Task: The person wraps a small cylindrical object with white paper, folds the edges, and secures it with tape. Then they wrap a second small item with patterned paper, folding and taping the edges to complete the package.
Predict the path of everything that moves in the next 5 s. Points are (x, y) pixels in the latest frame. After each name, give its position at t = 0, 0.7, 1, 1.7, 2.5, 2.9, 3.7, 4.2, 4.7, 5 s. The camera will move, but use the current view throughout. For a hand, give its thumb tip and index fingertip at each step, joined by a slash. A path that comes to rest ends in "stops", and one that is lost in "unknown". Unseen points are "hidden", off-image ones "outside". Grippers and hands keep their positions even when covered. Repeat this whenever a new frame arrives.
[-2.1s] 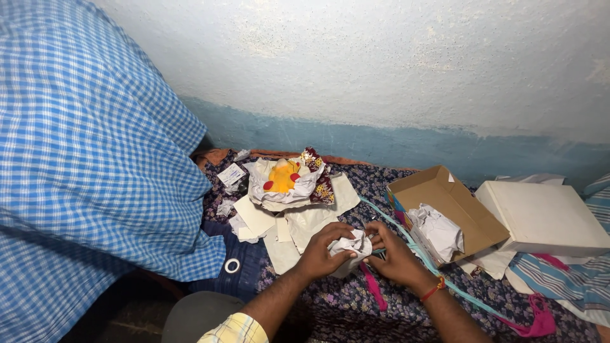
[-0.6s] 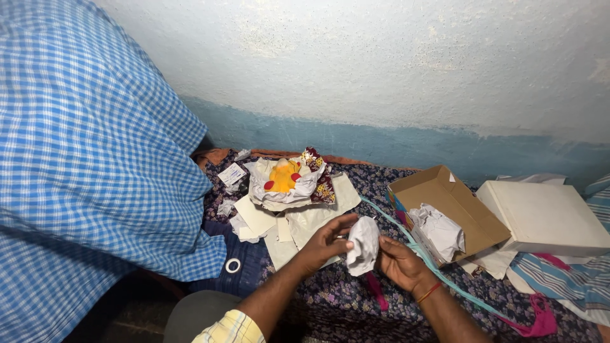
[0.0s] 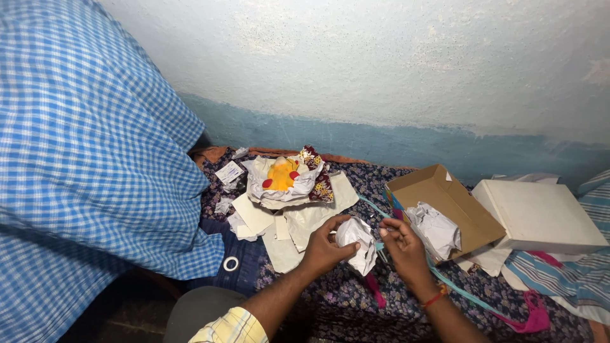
small cylinder wrapped in white paper: (357, 244) (370, 256) (369, 255) (373, 246) (376, 247) (376, 244) (371, 242) (366, 234) (362, 230) (362, 230)
left hand: (357, 247)/(349, 218) (369, 254)/(369, 230) (363, 252)/(368, 233) (362, 245)/(366, 226) (372, 255)/(363, 225) (373, 255)/(366, 228) (371, 254)/(363, 228) (363, 245)/(355, 223) (358, 241)/(349, 220) (362, 242)/(349, 218)
right hand: (381, 231)/(381, 220) (382, 255)/(375, 246) (378, 293)/(367, 249) (396, 265)/(377, 241) (405, 259)/(396, 224) (406, 253)/(401, 223) (383, 253)/(383, 246) (383, 257)/(384, 252) (395, 262)/(392, 252) (382, 251)/(384, 250)

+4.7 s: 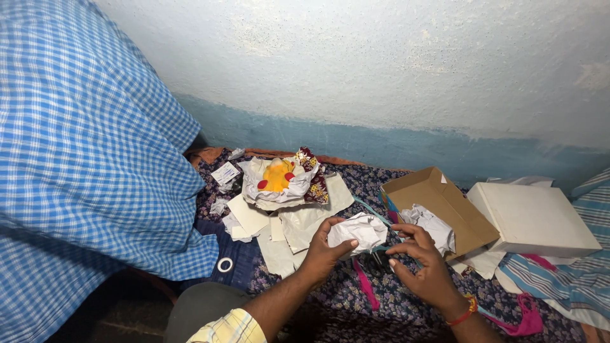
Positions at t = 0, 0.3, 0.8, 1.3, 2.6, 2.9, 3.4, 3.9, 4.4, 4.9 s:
small cylinder wrapped in white paper: (358, 232) (358, 232) (357, 227) (353, 241) (363, 236) (368, 239) (367, 239) (382, 244) stops
left hand: (355, 243)/(345, 222) (358, 244)/(345, 220) (358, 239)/(344, 217) (350, 248)/(339, 227) (356, 239)/(348, 221) (360, 240)/(353, 224) (366, 249)/(357, 228) (364, 248)/(366, 238) (379, 260)/(368, 242) (367, 242)/(370, 244)
right hand: (391, 264)/(388, 254) (378, 253)/(381, 252) (380, 250)/(377, 253) (380, 265)/(376, 266) (400, 247)/(393, 245) (384, 257)/(376, 257) (392, 249)/(382, 248) (402, 243)/(389, 235) (402, 245)/(393, 244) (403, 246)/(396, 243)

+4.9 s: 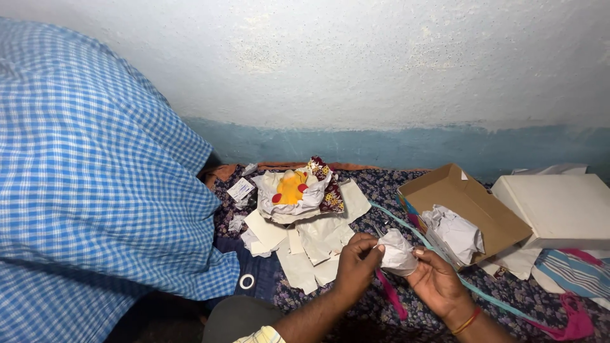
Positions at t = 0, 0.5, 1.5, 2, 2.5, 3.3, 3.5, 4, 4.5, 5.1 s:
small cylinder wrapped in white paper: (396, 252) (394, 260) (394, 266) (395, 263) (391, 262) (381, 259) (382, 259) (379, 258) (378, 255) (375, 248)
left hand: (382, 249)/(385, 251) (381, 262)/(385, 233) (381, 265)/(391, 265) (393, 269)/(384, 249) (393, 265)/(389, 250) (389, 256)/(383, 257) (388, 255)/(383, 258) (385, 254)/(377, 258) (383, 248)/(378, 258) (375, 242)/(374, 249)
right hand: (420, 250)/(413, 247) (417, 254)/(416, 255) (419, 252)/(416, 252) (420, 250)/(416, 252) (419, 245)/(413, 248) (401, 262)/(402, 256) (398, 267)/(397, 258) (395, 272)/(392, 261) (393, 275)/(385, 258) (393, 275)/(385, 254)

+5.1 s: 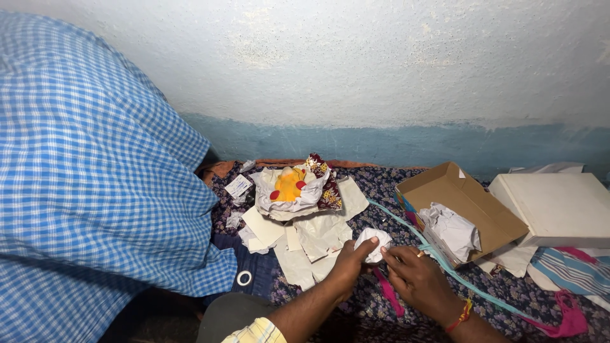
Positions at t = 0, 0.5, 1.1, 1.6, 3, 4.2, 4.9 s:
small cylinder wrapped in white paper: (373, 245) (374, 242) (374, 244) (373, 246) (392, 244) (415, 225) (377, 245)
left hand: (373, 239)/(372, 246) (371, 236)/(371, 243) (370, 237)/(377, 247) (371, 237)/(375, 250) (371, 242)/(365, 233) (361, 275)/(348, 259) (379, 266)/(367, 232)
right hand: (390, 272)/(383, 251) (393, 270)/(384, 257) (391, 271)/(381, 248) (393, 269)/(381, 245) (415, 240)/(402, 241) (432, 231)/(426, 229) (410, 238)/(400, 240)

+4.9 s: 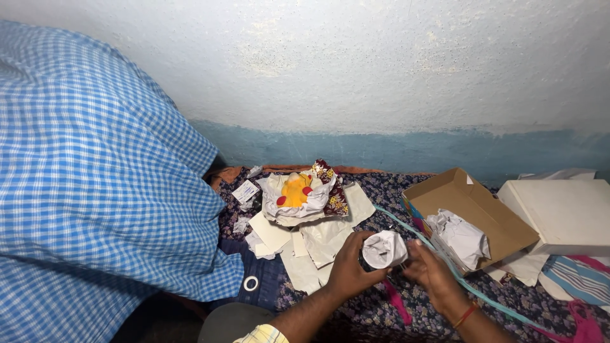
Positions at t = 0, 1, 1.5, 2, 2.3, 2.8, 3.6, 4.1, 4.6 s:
small cylinder wrapped in white paper: (384, 250) (408, 249) (404, 245) (409, 227) stops
creased cream paper sheet: (325, 240) (325, 240) (329, 237) (335, 238) (348, 235) (364, 237) (363, 247) (387, 265) (397, 259)
yellow teddy bear in white and patterned wrapping: (295, 191) (295, 191) (295, 191) (295, 191) (307, 199) (314, 205) stops
left hand: (386, 271)/(374, 236) (375, 284)/(363, 241) (323, 270)/(323, 250) (326, 261)/(328, 252) (333, 244)/(332, 238) (324, 215)/(322, 212) (388, 276)/(388, 268) (402, 297)/(398, 280) (356, 242)/(345, 236)
right hand: (418, 243)/(407, 245) (419, 248)/(424, 237) (413, 244)/(416, 234) (408, 257)/(417, 239) (401, 269)/(404, 249) (400, 270)/(403, 250) (414, 253)/(400, 247) (417, 263)/(413, 255) (433, 254)/(429, 244)

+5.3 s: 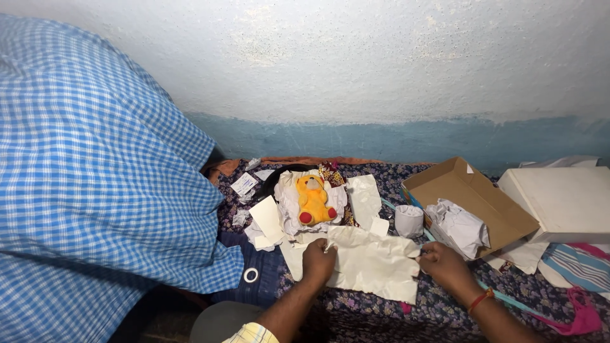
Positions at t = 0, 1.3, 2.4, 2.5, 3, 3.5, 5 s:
small cylinder wrapped in white paper: (409, 221) (382, 242) (366, 273) (365, 273) (364, 273) (365, 273) (371, 273)
creased cream paper sheet: (372, 262) (369, 269) (382, 270) stops
left hand: (336, 248)/(330, 244) (341, 266)/(323, 255) (336, 263)/(335, 263) (335, 263)/(334, 263) (331, 259)/(332, 262) (348, 266)/(342, 269) (349, 268)/(344, 268)
right hand: (420, 261)/(423, 249) (396, 237)/(391, 231) (371, 273)/(370, 262) (370, 274)/(369, 261) (369, 274)/(368, 261) (367, 277)/(368, 258) (367, 287)/(386, 259)

